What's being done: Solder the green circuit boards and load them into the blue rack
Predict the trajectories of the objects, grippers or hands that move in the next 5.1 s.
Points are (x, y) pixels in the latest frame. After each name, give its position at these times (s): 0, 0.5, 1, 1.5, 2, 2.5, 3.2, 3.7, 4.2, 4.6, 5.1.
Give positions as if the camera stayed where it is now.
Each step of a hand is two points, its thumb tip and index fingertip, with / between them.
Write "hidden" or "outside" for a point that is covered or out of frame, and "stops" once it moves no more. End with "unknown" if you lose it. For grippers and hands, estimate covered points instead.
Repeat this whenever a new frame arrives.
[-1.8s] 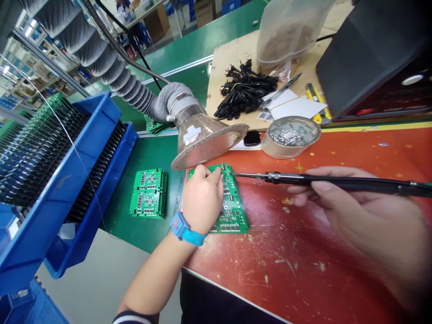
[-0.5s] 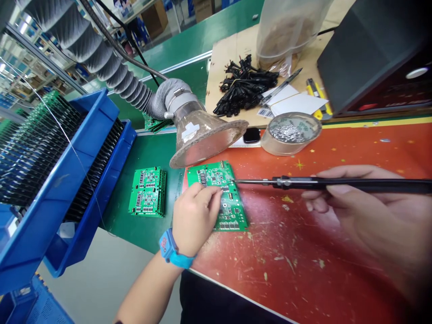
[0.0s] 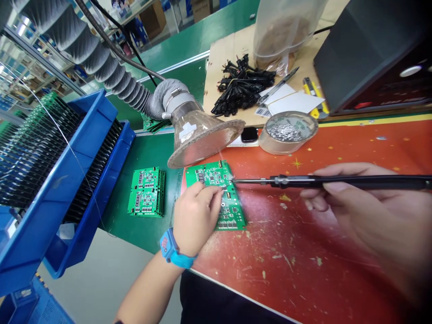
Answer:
black soldering iron: (324, 182) (323, 182) (320, 183) (319, 184) (320, 182) (324, 182) (330, 190) (330, 192) (330, 194) (334, 195) (336, 200)
thin solder wire: (226, 185) (225, 185) (214, 184) (219, 193) (221, 188) (214, 186) (225, 211) (227, 209) (227, 212) (229, 215) (233, 222)
left hand: (221, 192)/(221, 191) (219, 189)/(215, 191) (199, 195)/(206, 184) (209, 201)/(210, 200) (213, 194)/(212, 195) (202, 199)/(205, 189) (214, 228)/(218, 218) (216, 225)/(219, 216) (218, 227)/(221, 218) (218, 231)/(223, 221) (222, 234)/(226, 225)
right hand: (315, 182)/(317, 176) (314, 183)/(317, 177) (312, 186)/(315, 176) (311, 187)/(318, 179) (312, 185)/(315, 177) (319, 184)/(328, 177) (334, 192)/(337, 183) (322, 193)/(329, 186) (326, 195)/(331, 189) (332, 193)/(338, 187) (327, 198)/(329, 193)

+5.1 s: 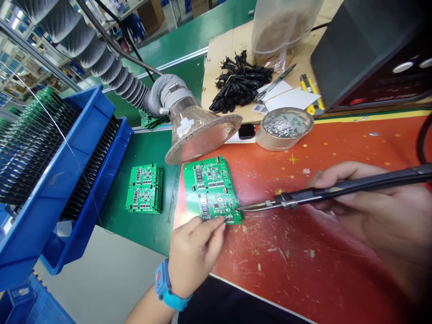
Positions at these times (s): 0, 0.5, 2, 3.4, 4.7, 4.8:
black soldering iron: (328, 193) hidden (327, 196) (325, 198) (317, 173) (318, 168)
thin solder wire: (229, 216) (230, 217) (235, 219) (208, 216) (124, 190) (127, 184)
green circuit board: (212, 192) (212, 192) (212, 192) (212, 191) (140, 188) (140, 188)
left hand: (218, 228)/(222, 219) (219, 231)/(223, 221) (227, 232)/(230, 220) (214, 227)/(198, 232) (135, 206)/(119, 212) (113, 199)/(124, 201)

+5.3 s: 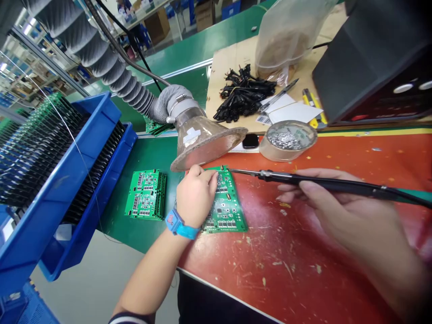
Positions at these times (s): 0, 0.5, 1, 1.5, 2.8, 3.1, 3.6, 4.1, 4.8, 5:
black soldering iron: (317, 183) (310, 182) (312, 184) (314, 183) (317, 189) (318, 188) (317, 189) (326, 196) stops
thin solder wire: (221, 170) (218, 167) (219, 175) (221, 179) (226, 180) (222, 186) (228, 185) (221, 200) (228, 203) (229, 206)
left hand: (216, 175)/(215, 174) (214, 174)/(216, 169) (212, 182)/(214, 177) (215, 186)/(216, 181) (223, 189)/(224, 184) (214, 195)/(219, 188) (221, 191)/(224, 188) (207, 214)/(216, 201) (219, 216)/(226, 206) (220, 220)/(226, 211)
right hand: (298, 180)/(292, 177) (297, 183)/(292, 178) (300, 185)/(297, 179) (309, 181)/(308, 177) (310, 188)/(312, 182) (314, 190)/(317, 183) (309, 189)/(311, 183) (324, 196)/(330, 189) (318, 199)/(322, 192) (321, 201)/(327, 193)

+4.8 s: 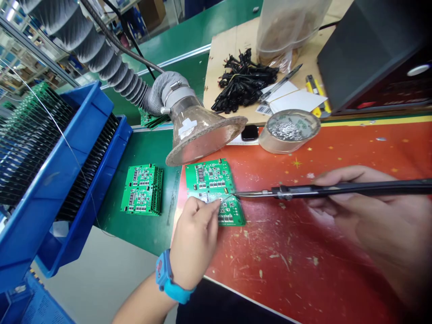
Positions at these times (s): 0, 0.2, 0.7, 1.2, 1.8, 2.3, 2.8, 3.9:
black soldering iron: (327, 190) (327, 192) (329, 191) (325, 191) (331, 189) (331, 190) (333, 190) (335, 198)
thin solder wire: (225, 197) (226, 200) (225, 206) (218, 199) (202, 208) (215, 222) (218, 224) (221, 221)
left hand: (215, 210)/(223, 201) (217, 215)/(223, 205) (215, 214)/(215, 216) (207, 213)/(214, 202) (195, 219)/(195, 218) (205, 231)/(204, 233) (210, 234)/(208, 237) (213, 230)/(212, 233)
right hand: (318, 191)/(324, 184) (322, 193)/(329, 186) (325, 192)/(331, 184) (316, 194)/(325, 185) (326, 190)/(333, 183) (329, 191)/(331, 184) (319, 193)/(323, 185) (331, 200)/(329, 193)

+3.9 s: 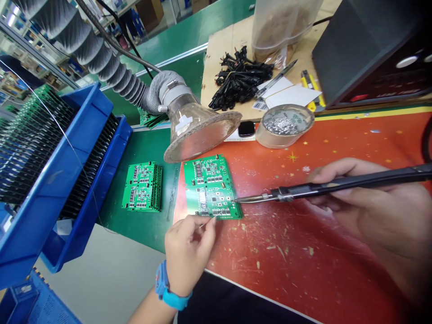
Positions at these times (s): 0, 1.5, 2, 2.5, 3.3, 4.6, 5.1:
black soldering iron: (325, 187) (330, 185) (321, 178) (316, 175) (310, 167) (309, 169) (305, 168)
thin solder wire: (219, 214) (206, 212) (193, 224) (124, 195) (215, 163) (204, 162) (200, 169)
green circuit board: (212, 187) (212, 188) (200, 196) (137, 187) stops
left hand: (211, 223)/(210, 226) (216, 223)/(199, 225) (196, 228)/(178, 236) (135, 208)/(114, 212) (209, 168)/(209, 168) (197, 174)/(203, 164) (195, 179)/(195, 178)
right hand: (322, 190)/(320, 183) (337, 186)/(335, 176) (342, 180)/(344, 170) (333, 174)/(334, 167) (295, 167)/(290, 163) (296, 169)/(293, 169) (291, 168)/(288, 169)

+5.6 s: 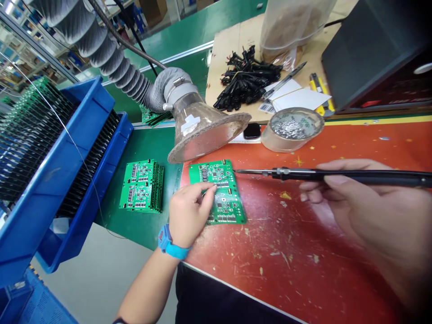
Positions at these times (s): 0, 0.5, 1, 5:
black soldering iron: (327, 176) (322, 180) (323, 180) (334, 191)
thin solder wire: (220, 183) (225, 181) (228, 183) (235, 213)
left hand: (215, 189)/(214, 187) (217, 188)/(217, 187) (220, 189)/(221, 189) (227, 220)/(229, 220)
right hand: (316, 177)/(324, 171) (310, 181)/(315, 175) (310, 181)/(315, 174) (326, 197)/(323, 190)

